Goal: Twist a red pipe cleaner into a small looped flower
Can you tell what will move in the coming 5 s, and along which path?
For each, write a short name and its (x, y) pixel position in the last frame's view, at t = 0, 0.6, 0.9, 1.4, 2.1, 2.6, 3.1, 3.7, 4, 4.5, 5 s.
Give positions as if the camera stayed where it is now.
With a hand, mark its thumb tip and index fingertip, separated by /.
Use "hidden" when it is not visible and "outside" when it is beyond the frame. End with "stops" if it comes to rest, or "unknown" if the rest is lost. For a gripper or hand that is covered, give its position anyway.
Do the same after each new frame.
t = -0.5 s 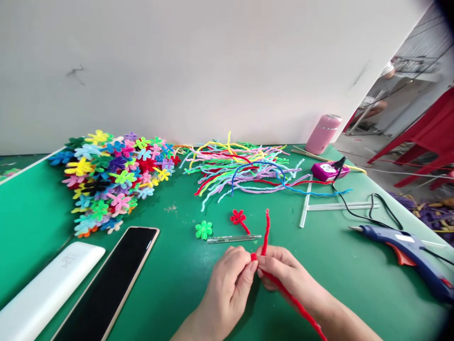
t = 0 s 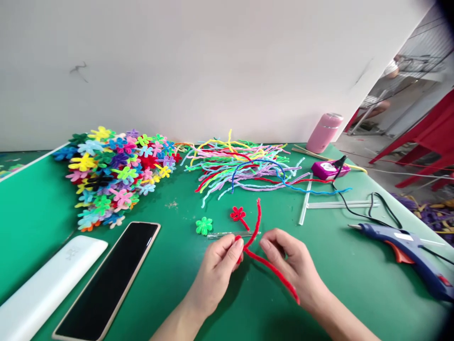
red pipe cleaner: (247, 250) (256, 259) (262, 257) (244, 252) (258, 258) (256, 257) (248, 238) (254, 252) (257, 253) (246, 242) (248, 244)
left hand: (243, 241)/(235, 261) (251, 247)/(238, 270) (254, 253)/(254, 278) (242, 242)/(233, 263) (251, 247)/(243, 268) (251, 250)/(244, 272) (244, 242)/(250, 242) (254, 255)/(259, 265) (261, 257)/(258, 276) (247, 244)/(252, 257) (241, 238)/(253, 254)
right hand: (261, 244)/(262, 254) (254, 260)/(254, 267) (255, 250)/(260, 275) (257, 245)/(255, 269) (255, 260)/(254, 267) (257, 246)/(258, 264) (270, 233)/(266, 235) (258, 247)/(255, 251) (255, 247)/(262, 258) (261, 238)/(260, 248) (255, 246)/(258, 261)

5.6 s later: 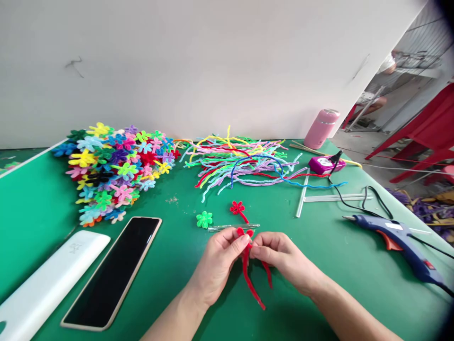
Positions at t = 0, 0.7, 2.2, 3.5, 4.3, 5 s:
left hand: (252, 238)/(251, 245) (249, 235)/(254, 242) (250, 236)/(255, 240) (250, 237)/(251, 255) (251, 239)/(259, 241) (253, 242)/(259, 245)
right hand: (250, 246)/(258, 260) (253, 235)/(258, 251) (254, 246)/(249, 244) (255, 237)/(255, 255) (254, 239)/(254, 246) (257, 246)/(254, 252)

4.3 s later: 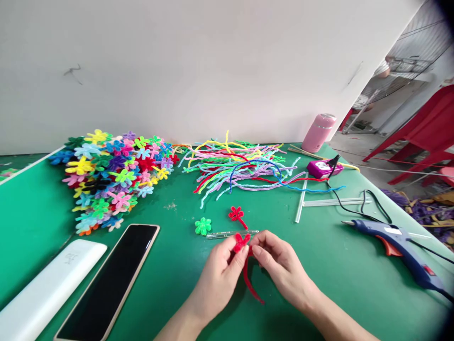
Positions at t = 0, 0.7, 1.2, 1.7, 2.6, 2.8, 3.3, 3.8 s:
red pipe cleaner: (246, 254) (247, 257) (252, 256) (245, 258) (247, 245) (248, 238) (254, 216) (253, 219)
left hand: (251, 247)/(259, 249) (252, 250)/(258, 253) (254, 254)/(252, 272) (250, 249)/(252, 258) (249, 246)/(248, 262) (250, 233)/(250, 246) (246, 232)/(251, 235) (241, 236)/(250, 232)
right hand: (254, 247)/(253, 254) (256, 255)/(254, 260) (253, 248)/(261, 264) (256, 257)/(248, 254) (247, 237)/(253, 253) (252, 224)/(257, 238) (252, 217)/(252, 223) (245, 216)/(248, 228)

